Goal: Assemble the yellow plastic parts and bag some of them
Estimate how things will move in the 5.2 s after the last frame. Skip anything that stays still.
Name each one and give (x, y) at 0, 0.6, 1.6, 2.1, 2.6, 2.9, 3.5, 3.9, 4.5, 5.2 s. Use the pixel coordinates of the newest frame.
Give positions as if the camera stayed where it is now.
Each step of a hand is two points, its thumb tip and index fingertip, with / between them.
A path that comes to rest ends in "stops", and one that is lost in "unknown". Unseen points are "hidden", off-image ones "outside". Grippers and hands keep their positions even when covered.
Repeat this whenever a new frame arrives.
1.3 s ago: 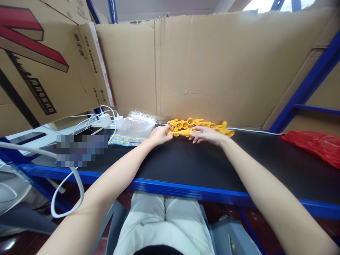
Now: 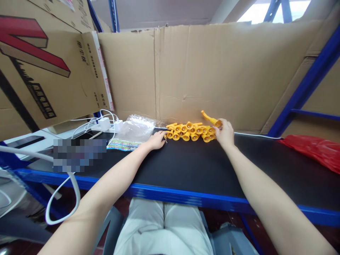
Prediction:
assembled yellow plastic corkscrew: (211, 120) (209, 125) (206, 126) (206, 126) (206, 126) hidden hidden hidden hidden hidden
yellow T-handle with metal screw: (164, 137) (167, 139) (167, 139) (168, 138) (171, 142) (171, 142) (172, 140) (171, 138) stops
yellow plastic corkscrew sleeve: hidden hidden hidden hidden hidden (195, 130) (191, 141) (184, 139) stops
left hand: (164, 141)/(168, 134) (168, 142)/(168, 139) (168, 143)/(167, 137) (168, 143)/(168, 137) (168, 143)/(168, 141) (167, 144)/(167, 140) (167, 143)/(167, 139) (169, 141)/(168, 139) (169, 140)/(168, 135) (169, 140)/(168, 135)
right hand: (215, 127)/(216, 121) (211, 129)/(212, 121) (228, 126)/(226, 126) unknown

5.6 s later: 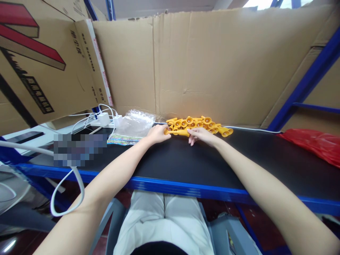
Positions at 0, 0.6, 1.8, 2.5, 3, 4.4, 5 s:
yellow plastic corkscrew sleeve: (183, 132) (183, 131) (182, 132) (182, 132) (182, 133) (220, 128) hidden
left hand: (169, 135)/(168, 130) (169, 135)/(168, 131) (169, 136)/(168, 132) (169, 136)/(168, 132) (169, 136)/(169, 131) (155, 135)/(152, 130) (148, 133)/(149, 131)
right hand: (186, 130)/(189, 138) (185, 134)/(186, 133) (184, 133)/(186, 136) (185, 130)/(188, 138) (185, 132)/(186, 135) (219, 131)/(221, 124) (213, 133)/(216, 126)

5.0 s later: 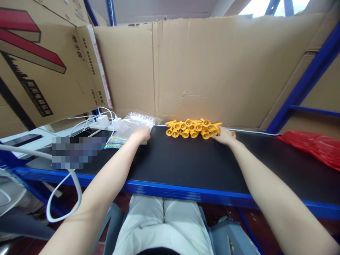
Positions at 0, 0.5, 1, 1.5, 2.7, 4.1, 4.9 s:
clear plastic bag with colorful header: (131, 130) (136, 120) (149, 120) (175, 136) (159, 134) (160, 132) (170, 135)
assembled yellow plastic corkscrew: hidden hidden hidden hidden (235, 108) (178, 139) (175, 140)
left hand: (147, 136)/(148, 134) (149, 124)/(150, 114) (151, 127)/(158, 120) (164, 143)/(171, 146) (160, 138)/(159, 141) (176, 131)/(172, 135) (159, 125)/(156, 121)
right hand: (212, 136)/(215, 129) (213, 127)/(217, 117) (193, 129)/(188, 120) (228, 129)/(233, 124) (236, 115)/(241, 111) (184, 143)/(184, 141) (181, 144)/(181, 142)

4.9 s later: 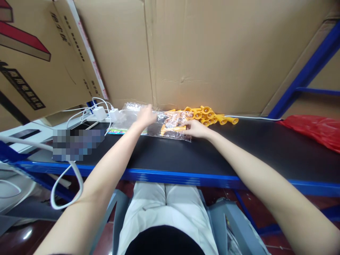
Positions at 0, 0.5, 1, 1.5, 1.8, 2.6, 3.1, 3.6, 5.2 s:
clear plastic bag with colorful header: (168, 125) (173, 124) (177, 129) (174, 128) (175, 129) (176, 129) (177, 129) (175, 130) hidden
assembled yellow plastic corkscrew: (174, 129) (172, 126) (170, 134) (163, 132) (162, 132) (163, 132) (163, 133) (163, 133) hidden
assembled yellow plastic corkscrew: hidden hidden hidden hidden hidden (241, 121) (238, 120) (238, 124) (192, 129)
left hand: (157, 115)/(154, 111) (157, 122)/(160, 119) (161, 126)/(164, 122) (158, 125)/(161, 121) stops
right hand: (180, 133)/(180, 131) (183, 130)/(179, 128) (181, 137)/(176, 133) (196, 115)/(193, 115) (223, 117)/(225, 112) (231, 117)/(230, 120) (235, 123)/(237, 118) (235, 127)/(241, 124) (199, 133)/(200, 132)

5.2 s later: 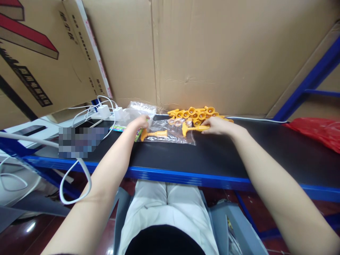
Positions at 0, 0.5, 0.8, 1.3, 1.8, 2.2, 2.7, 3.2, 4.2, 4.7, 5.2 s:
assembled yellow plastic corkscrew: hidden hidden hidden (157, 135) (158, 134) (155, 134) (149, 135) (149, 135) (155, 137) (156, 140) (162, 141)
assembled yellow plastic corkscrew: (195, 129) (195, 131) (187, 128) (186, 128) (184, 127) (189, 127) (196, 133) (198, 132) (181, 127) (179, 132) (172, 133)
right hand: (203, 133)/(204, 132) (201, 136)/(205, 135) (192, 132)/(194, 134) (190, 133)/(188, 130) (188, 132)/(185, 119) (190, 131)/(187, 124) (204, 138)/(206, 137) (204, 137)/(206, 136) (187, 130)/(188, 131) (185, 135)/(182, 131) (180, 137)/(178, 133)

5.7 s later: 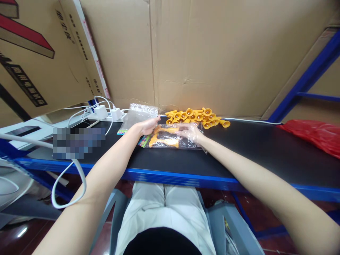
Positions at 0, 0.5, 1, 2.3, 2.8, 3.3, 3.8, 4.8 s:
left hand: (160, 115)/(165, 121) (154, 119)/(153, 121) (150, 123)/(147, 118) (164, 134)/(154, 136) (161, 132)/(153, 136) (169, 129)/(165, 132) stops
right hand: (175, 133)/(173, 128) (176, 127)/(176, 123) (177, 133)/(180, 128) (178, 142)/(174, 140) (179, 136)/(179, 136) (181, 138)/(181, 137) (179, 140)/(179, 140) (217, 112)/(213, 110)

